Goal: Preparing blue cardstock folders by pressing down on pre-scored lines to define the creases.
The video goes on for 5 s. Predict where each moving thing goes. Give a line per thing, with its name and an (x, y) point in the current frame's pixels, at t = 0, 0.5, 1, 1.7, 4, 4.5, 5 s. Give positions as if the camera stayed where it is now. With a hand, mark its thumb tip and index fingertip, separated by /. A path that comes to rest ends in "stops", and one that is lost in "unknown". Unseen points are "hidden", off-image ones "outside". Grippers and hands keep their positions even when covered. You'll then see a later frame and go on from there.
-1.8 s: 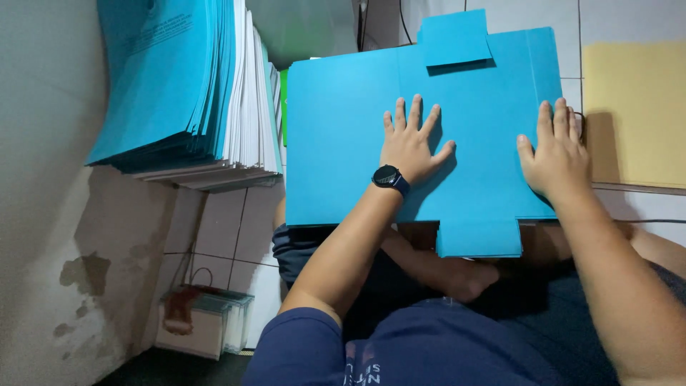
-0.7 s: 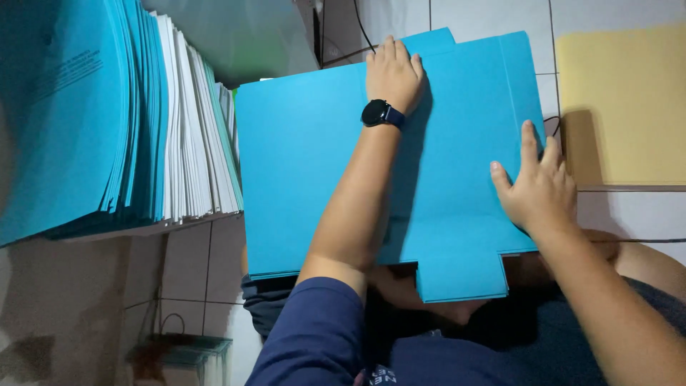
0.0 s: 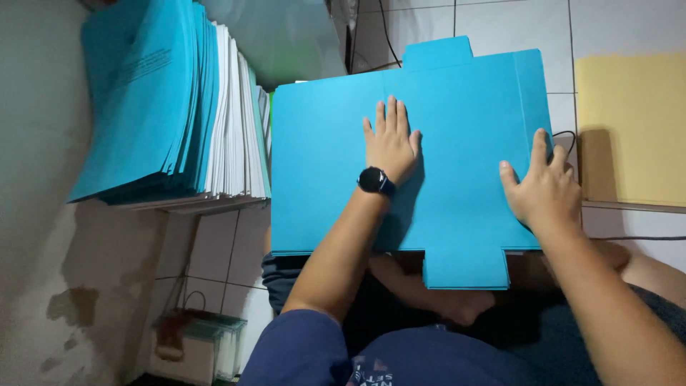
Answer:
blue cardstock folder: (411, 161) (410, 171) (410, 164) (413, 164) (448, 275) stops
blue cardstock folder: (134, 94) (134, 94) (134, 94) (134, 94) (134, 94) (164, 110) (167, 113)
left hand: (417, 131)/(399, 102) (436, 181)/(411, 148) (473, 83)/(457, 48) (422, 78)/(407, 77) (330, 251)/(339, 240) (186, 168)/(153, 145) (152, 163)/(157, 150)
right hand: (506, 164)/(546, 130) (508, 169)/(548, 135) (500, 170)/(538, 138) (504, 178)/(540, 147) (485, 177)/(506, 162) (226, 207)/(182, 171) (231, 195)/(183, 169)

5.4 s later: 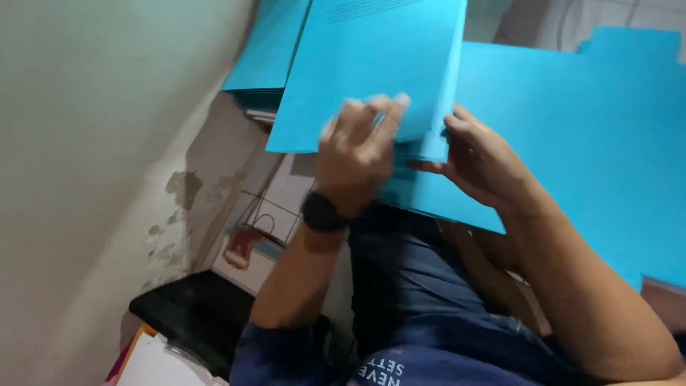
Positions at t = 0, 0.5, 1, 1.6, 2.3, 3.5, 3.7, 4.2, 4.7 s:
blue cardstock folder: (370, 64) (534, 123) (547, 151) (542, 149) (542, 149) (525, 152) (527, 153) (531, 155) (534, 160)
left hand: (386, 119)/(408, 95) (389, 157)/(370, 133) (547, 164)/(557, 138) (542, 161)/(548, 132) (541, 159)/(549, 131) (534, 162)/(543, 134) (535, 163)/(544, 135) stops
right hand: (454, 118)/(429, 110) outside outside (684, 243)/outside (684, 245)/outside (638, 233)/outside (666, 236)/outside outside (633, 207)/(662, 179)

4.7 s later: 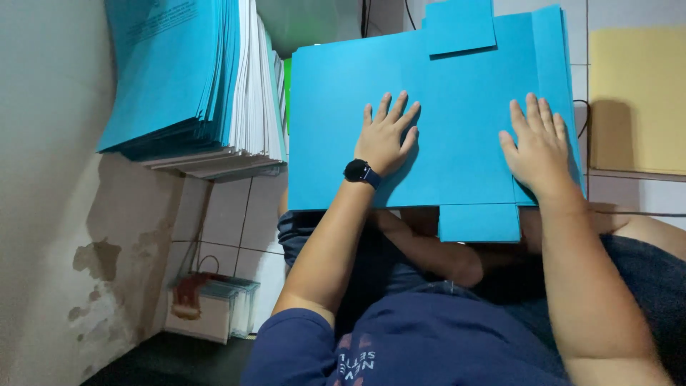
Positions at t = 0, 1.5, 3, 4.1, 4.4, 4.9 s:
left hand: (415, 130)/(416, 103) (427, 142)/(423, 103) (421, 137)/(410, 101) (483, 48)/(474, 24) (472, 39)/(457, 39) (436, 113)/(418, 83)
right hand: (505, 136)/(519, 104) (513, 60)/(525, 29) (436, 209)/(442, 162) (482, 161)/(512, 117) (483, 162)/(516, 120) (485, 163)/(519, 124)

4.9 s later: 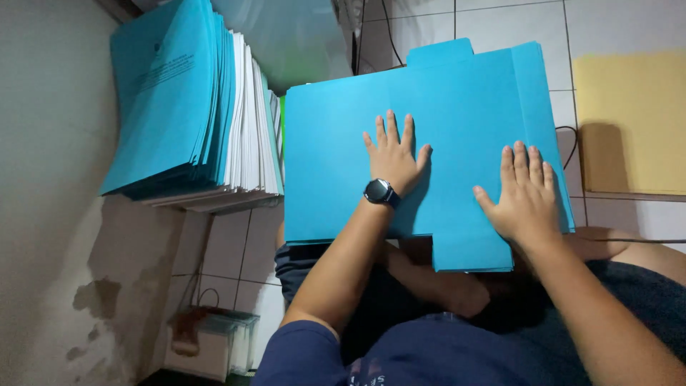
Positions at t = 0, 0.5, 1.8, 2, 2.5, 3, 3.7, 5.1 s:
blue cardstock folder: (423, 152) (415, 157) (422, 154) (423, 155) (420, 158) (421, 153) (417, 157) (473, 261)
blue cardstock folder: (161, 94) (161, 94) (161, 94) (161, 94) (161, 94) (161, 94) (161, 94) (195, 146)
left hand: (428, 144)/(408, 115) (433, 159)/(412, 123) (430, 152)/(408, 120) (431, 152)/(408, 118) (468, 84)/(432, 57) (402, 83)/(381, 57) (381, 223)/(381, 199) (217, 201)/(209, 183)
right hand: (478, 191)/(508, 152) (494, 138)/(524, 103) (480, 211)/(510, 173) (497, 196)/(539, 160) (493, 201)/(536, 159) (495, 199)/(539, 159) (490, 201)/(531, 167) (276, 173)/(251, 175)

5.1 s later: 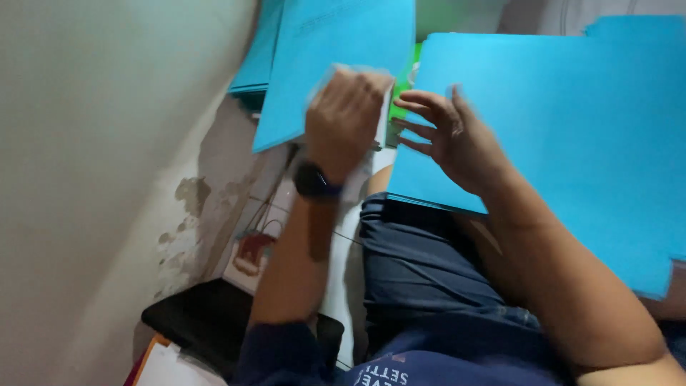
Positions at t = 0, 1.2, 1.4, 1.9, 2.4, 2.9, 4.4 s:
blue cardstock folder: (332, 59) (550, 146) (547, 145) (544, 142) (547, 143) (552, 141) (525, 155)
left hand: (384, 108)/(394, 82) (542, 174)/(542, 131) (541, 172)/(541, 131) (539, 174)/(541, 133) (537, 175)/(539, 133) (532, 166)/(541, 132) (558, 120)/(566, 88)
right hand: (451, 97)/(415, 94) outside outside outside outside (651, 216)/outside (537, 192)/(568, 157)

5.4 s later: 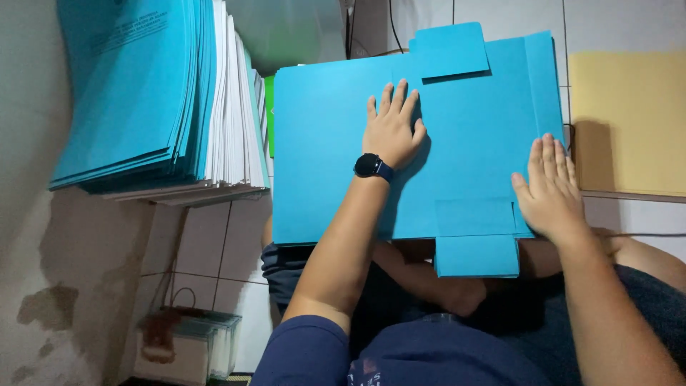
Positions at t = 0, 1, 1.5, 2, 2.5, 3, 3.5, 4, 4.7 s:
left hand: (418, 121)/(413, 88) (419, 113)/(398, 87) (418, 113)/(397, 85) (418, 105)/(395, 83) (415, 106)/(391, 84) (417, 106)/(392, 84) (416, 107)/(392, 86) stops
right hand: (519, 174)/(543, 139) (509, 74)/(515, 43) (497, 61)/(505, 33) (509, 163)/(522, 125) (494, 69)/(502, 38) (496, 216)/(488, 149) (447, 251)/(456, 186) (504, 152)/(511, 106) (416, 69)/(431, 51)

